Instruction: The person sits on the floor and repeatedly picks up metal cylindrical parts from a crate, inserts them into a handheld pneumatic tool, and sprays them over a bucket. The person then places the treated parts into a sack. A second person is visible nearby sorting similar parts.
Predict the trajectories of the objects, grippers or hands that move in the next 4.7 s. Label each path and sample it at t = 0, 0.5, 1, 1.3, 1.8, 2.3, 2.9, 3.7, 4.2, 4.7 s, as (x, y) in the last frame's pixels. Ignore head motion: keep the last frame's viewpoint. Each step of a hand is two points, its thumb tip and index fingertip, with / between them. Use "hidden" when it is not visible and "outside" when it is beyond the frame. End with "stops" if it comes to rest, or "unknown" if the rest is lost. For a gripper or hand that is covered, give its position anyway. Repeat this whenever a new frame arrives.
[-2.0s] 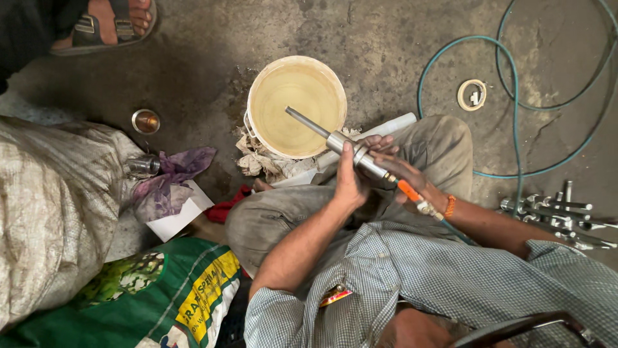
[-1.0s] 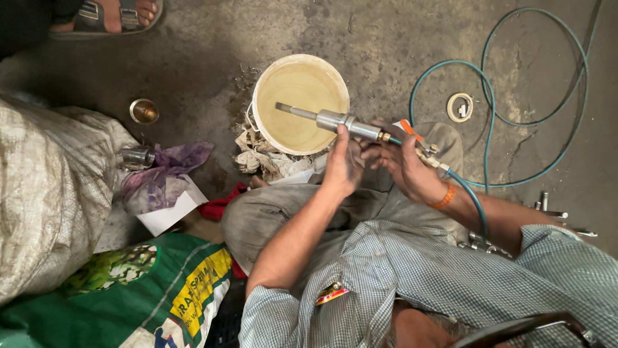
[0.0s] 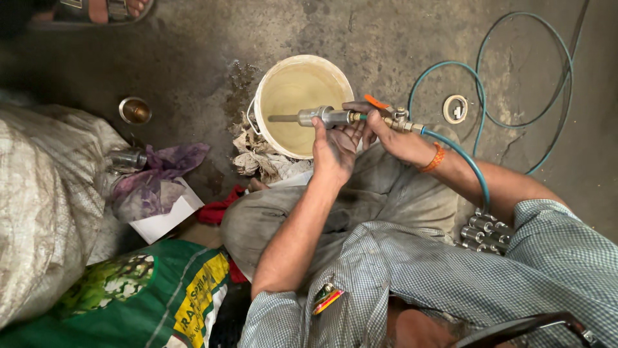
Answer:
pneumatic tool with orange valve and teal hose: (348, 117) (346, 119) (346, 118) (370, 137) (368, 178) (426, 238) (398, 202) (436, 112) (445, 85) (435, 85)
steel cylindrical part with shaft: (301, 118) (300, 119) (301, 118) (313, 119) (326, 128) (417, 207) (376, 167) (445, 64) hidden hidden
left hand: (311, 117)/(345, 107) (311, 120)/(347, 112) (311, 119)/(349, 111) (325, 126)/(360, 126) (340, 141)/(361, 150) (462, 266)/(490, 216) (409, 178)/(391, 139) (367, 142)/(338, 116) (344, 201)/(329, 189) outside
right hand: (371, 116)/(346, 109) (370, 119)/(346, 112) (372, 119)/(345, 113) (400, 149)/(375, 130) (419, 213)/(436, 203) (428, 238)/(399, 239) (387, 208)/(386, 190) (429, 97)/(427, 86) (429, 73)/(433, 78) (420, 80)/(423, 85)

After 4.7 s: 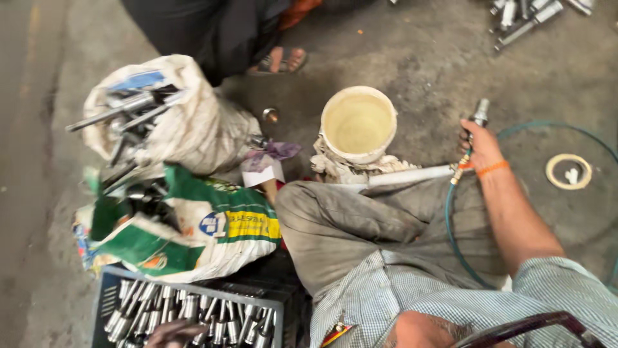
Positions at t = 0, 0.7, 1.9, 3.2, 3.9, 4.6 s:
pneumatic tool with orange valve and teal hose: (477, 123) (476, 130) (463, 145) (406, 236) (402, 253) (407, 251)
steel cylindrical part with shaft: hidden hidden hidden (335, 230) (352, 233) (362, 226)
left hand: (192, 322)/(209, 306) (190, 328)/(184, 328) outside (308, 227)/(306, 221) (331, 231)/(334, 218) (328, 209)/(329, 204)
right hand: (459, 116)/(465, 122) (456, 121)/(462, 127) (448, 143)/(453, 147) (397, 252)/(401, 229) (394, 263)/(398, 244) (394, 269)/(392, 253)

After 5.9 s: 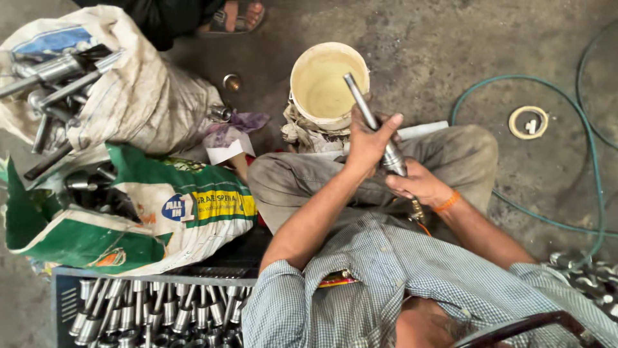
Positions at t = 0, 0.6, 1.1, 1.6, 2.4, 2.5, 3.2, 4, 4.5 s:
pneumatic tool with orange valve and teal hose: (400, 171) (448, 150) (397, 166) (364, 152) (358, 139) (358, 139) (368, 118) (367, 96) (351, 84)
steel cylindrical part with shaft: (374, 126) (472, 96) (379, 118) (341, 109) (330, 105) (331, 105) (332, 95) (327, 84) (316, 78)
left hand: (402, 121)/(371, 92) (427, 194)/(423, 180) (382, 140)/(399, 147) (349, 115)/(364, 130) (341, 110)/(360, 121) (340, 109)/(360, 121) (341, 104)/(367, 105) (340, 102)/(354, 100) (332, 93)/(346, 89)
right hand: (390, 181)/(388, 179) (431, 147)/(433, 139) (387, 172)/(393, 180) (365, 178)/(370, 146) (359, 170)/(358, 131) (359, 170)/(358, 131) (386, 128)/(376, 113) (404, 90)/(369, 104) (382, 74)/(353, 97)

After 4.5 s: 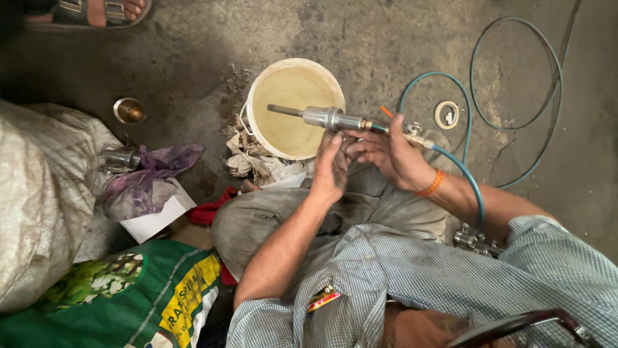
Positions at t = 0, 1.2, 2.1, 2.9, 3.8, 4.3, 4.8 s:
pneumatic tool with orange valve and teal hose: (354, 123) (345, 123) (373, 196) (389, 177) (402, 200) (380, 183) (384, 174)
steel cylindrical part with shaft: (305, 115) (300, 115) (338, 154) (379, 143) (399, 167) (432, 100) hidden
left hand: (337, 137)/(346, 127) (321, 136)/(339, 126) (340, 162)/(357, 162) (389, 177)/(376, 159) (419, 151)/(409, 135) (439, 93)/(433, 89) outside
right hand: (400, 116)/(350, 133) (370, 122)/(348, 116) (397, 208)/(396, 186) (380, 184)/(379, 162) (393, 214)/(382, 189) (378, 199)/(368, 183) (384, 189)/(370, 172)

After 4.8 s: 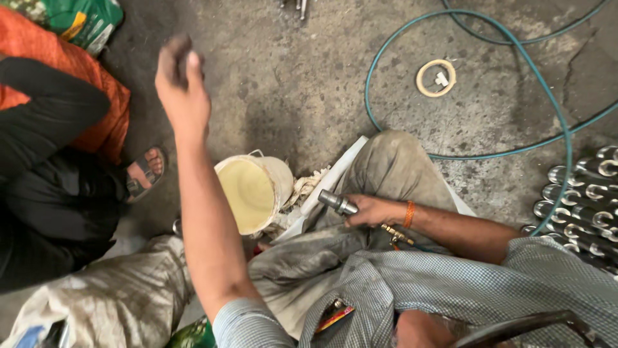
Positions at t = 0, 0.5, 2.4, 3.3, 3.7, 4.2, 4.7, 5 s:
pneumatic tool with orange valve and teal hose: (348, 207) (359, 199) (352, 224) (355, 292) (347, 279) (341, 248) (352, 232) (352, 197)
steel cylindrical part with shaft: hidden hidden hidden (299, 302) (294, 293) (297, 233) (312, 196) (337, 157)
left hand: (197, 53)/(185, 35) outside unknown
right hand: (347, 226)/(335, 209) (356, 214)/(354, 207) (346, 240)/(347, 231) (348, 318)/(338, 299) (345, 306)/(329, 285) (335, 272)/(328, 256) (346, 247)/(340, 236) (339, 202)/(351, 207)

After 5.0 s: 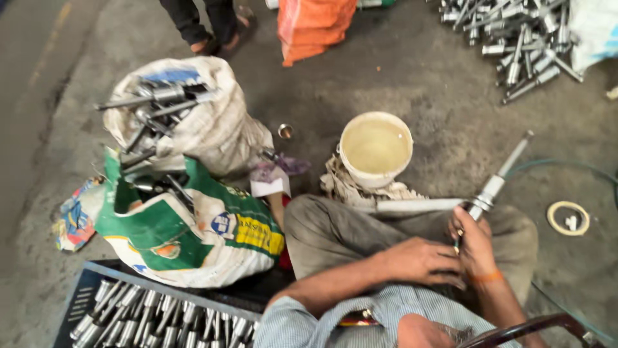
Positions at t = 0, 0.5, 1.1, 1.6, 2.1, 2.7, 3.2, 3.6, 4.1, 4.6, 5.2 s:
pneumatic tool with orange valve and teal hose: (473, 215) (457, 219) (412, 222) (403, 224) (400, 240) (400, 244) (399, 237) (400, 232) (401, 242) (427, 221) (401, 207)
steel cylindrical part with shaft: (499, 177) (455, 176) (397, 176) (381, 180) (379, 191) (379, 197) (378, 191) (378, 189) (376, 192) (406, 174) (379, 172)
left hand: (455, 285)/(463, 269) (434, 214)/(435, 207) (413, 194)/(414, 212) (399, 189)/(411, 195) (400, 210)/(403, 225) (398, 214)/(401, 227) (397, 208)/(401, 222) (400, 202)/(405, 214) (397, 210)/(405, 221) (423, 187)/(431, 202) (396, 183)/(410, 191)
right hand: (458, 209)/(462, 221) (442, 221)/(447, 233) (420, 215)/(412, 221) (407, 198)/(419, 167) (450, 290)/(454, 244) (457, 297)/(464, 273) (468, 261)/(472, 254) (444, 248)/(449, 235) (434, 272)/(460, 260) (422, 259)/(431, 224) (401, 239)/(401, 203)

